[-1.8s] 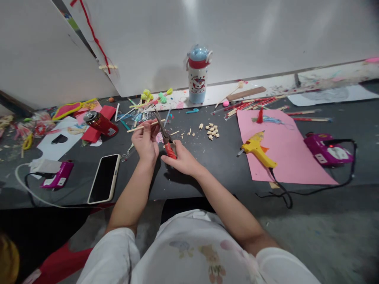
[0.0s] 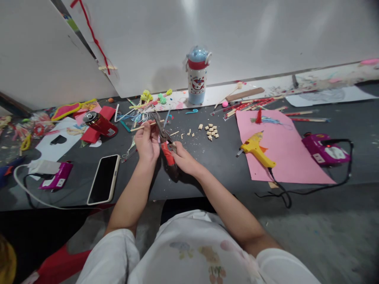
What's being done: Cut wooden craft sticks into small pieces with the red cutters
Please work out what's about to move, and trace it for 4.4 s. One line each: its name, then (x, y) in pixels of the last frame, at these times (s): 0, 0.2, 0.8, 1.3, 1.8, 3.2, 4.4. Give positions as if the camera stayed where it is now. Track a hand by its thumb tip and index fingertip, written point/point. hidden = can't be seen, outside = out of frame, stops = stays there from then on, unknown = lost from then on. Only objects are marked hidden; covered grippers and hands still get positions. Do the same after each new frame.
red-handled cutters: (166, 140) (166, 144) (165, 141) (165, 140) (169, 135) (172, 133) (172, 132)
wooden craft stick: (146, 125) (147, 125) (145, 126) (146, 126) (152, 121) (156, 118) (161, 114)
left hand: (148, 121)/(151, 123) (148, 122)/(152, 123) (146, 122)/(150, 123) (146, 122)/(151, 123) (153, 122)/(162, 122) (183, 151)/(184, 140) (163, 123)/(164, 113)
right hand: (168, 152)/(170, 148) (165, 156)/(169, 149) (169, 148)/(169, 147) (161, 162)/(169, 148) (165, 153)/(170, 146) (170, 156)/(175, 136) (170, 154)/(176, 144)

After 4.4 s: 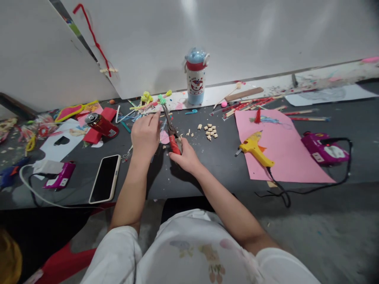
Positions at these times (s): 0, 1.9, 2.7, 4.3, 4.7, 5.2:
red-handled cutters: (172, 133) hidden (163, 142) (167, 139) (173, 132) (175, 132)
wooden craft stick: (160, 114) (155, 123) (148, 123) (152, 122) (160, 114) (162, 117)
left hand: (162, 123)/(163, 113) (153, 122)/(159, 121) (150, 130)/(153, 132) (153, 127)/(154, 124) (178, 143)/(180, 135) (180, 146)/(181, 141)

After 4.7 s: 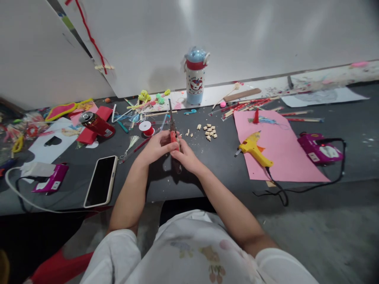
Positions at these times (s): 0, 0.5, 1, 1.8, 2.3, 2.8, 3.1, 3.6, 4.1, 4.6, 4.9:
red-handled cutters: (173, 132) (175, 133) (174, 134) (169, 139) (166, 142) (165, 142) (166, 142) (166, 143) (166, 143) (167, 142) (168, 140)
wooden craft stick: (159, 114) (161, 117) (160, 118) (149, 122) stops
left hand: (178, 144)/(179, 135) (180, 146)/(180, 141) (180, 147)/(180, 142) (153, 121)/(152, 118) (151, 121)/(151, 121) (150, 122)/(151, 122) (149, 121)/(151, 122) (149, 120)/(151, 123) (149, 121)/(151, 122) (151, 121)/(151, 123) (153, 120)/(154, 121)

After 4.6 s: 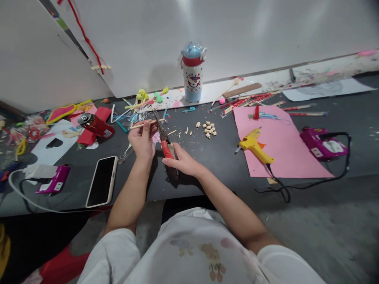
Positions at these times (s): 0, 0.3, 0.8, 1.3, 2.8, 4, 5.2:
red-handled cutters: (165, 141) (166, 139) (171, 133) (170, 134) (172, 132) (174, 132) (166, 139)
wooden craft stick: (146, 124) (148, 123) (156, 116) (155, 118) (157, 116) (159, 115) (148, 121)
left hand: (148, 120)/(149, 122) (150, 119)/(151, 121) (178, 145)/(180, 135) (176, 147)/(177, 135) (178, 153)/(180, 140) (180, 152)/(184, 136) (157, 129)/(155, 120)
right hand: (161, 161)/(166, 150) (164, 156)/(168, 151) (167, 151)/(170, 137) (165, 157)/(170, 137) (169, 157)/(175, 135) (168, 156)/(173, 143) (173, 151)/(172, 147)

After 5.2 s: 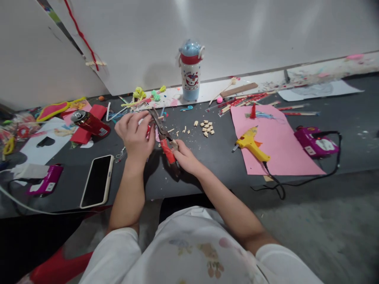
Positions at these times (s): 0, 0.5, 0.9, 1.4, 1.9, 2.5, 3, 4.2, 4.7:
wooden craft stick: (145, 119) (151, 123) (152, 123) (152, 123) (152, 123) (151, 122) (151, 122) (153, 119) (155, 119)
left hand: (155, 128)/(153, 118) (152, 126)/(153, 129) (152, 126)/(153, 133) (151, 127)/(153, 134) (150, 127)/(154, 131) (150, 127)/(155, 126) (152, 127)/(155, 125) (174, 150)/(174, 132) (175, 153)/(175, 133)
right hand: (171, 150)/(170, 146) (167, 153)/(170, 149) (167, 153)/(170, 149) (170, 148)/(169, 147) (168, 148)/(168, 148) (162, 161)/(168, 152) (162, 159)/(167, 153) (163, 158)/(170, 141) (165, 160)/(169, 145)

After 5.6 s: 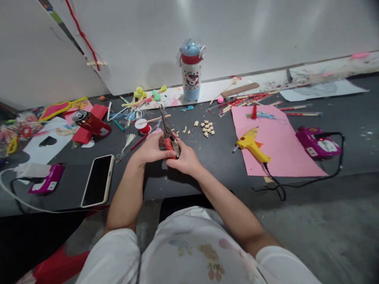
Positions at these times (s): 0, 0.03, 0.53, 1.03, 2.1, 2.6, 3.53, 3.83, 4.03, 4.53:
red-handled cutters: (168, 134) (168, 134) (170, 134) (162, 138) (193, 126) (189, 120) (203, 118) (189, 124) (174, 129) (166, 137)
wooden craft stick: (155, 119) (155, 119) (156, 116) (148, 121) (184, 98) (172, 97) (197, 93) (180, 102) (160, 113) (151, 121)
left hand: (177, 157)/(177, 137) (177, 157)/(177, 137) (154, 131)/(155, 125) (151, 128)/(150, 122) (169, 140)/(175, 136) (173, 147)/(181, 140) (176, 146)/(179, 145) (162, 136)/(166, 124) (157, 131)/(158, 115) (150, 126)/(154, 120)
right hand: (167, 161)/(169, 141) (167, 161)/(169, 141) (165, 158)/(171, 145) (162, 159)/(168, 146) (192, 134)/(186, 133) (196, 137)/(176, 140) (199, 129)/(185, 131) (180, 136)/(181, 138) (170, 146)/(176, 142) (172, 148)/(171, 147)

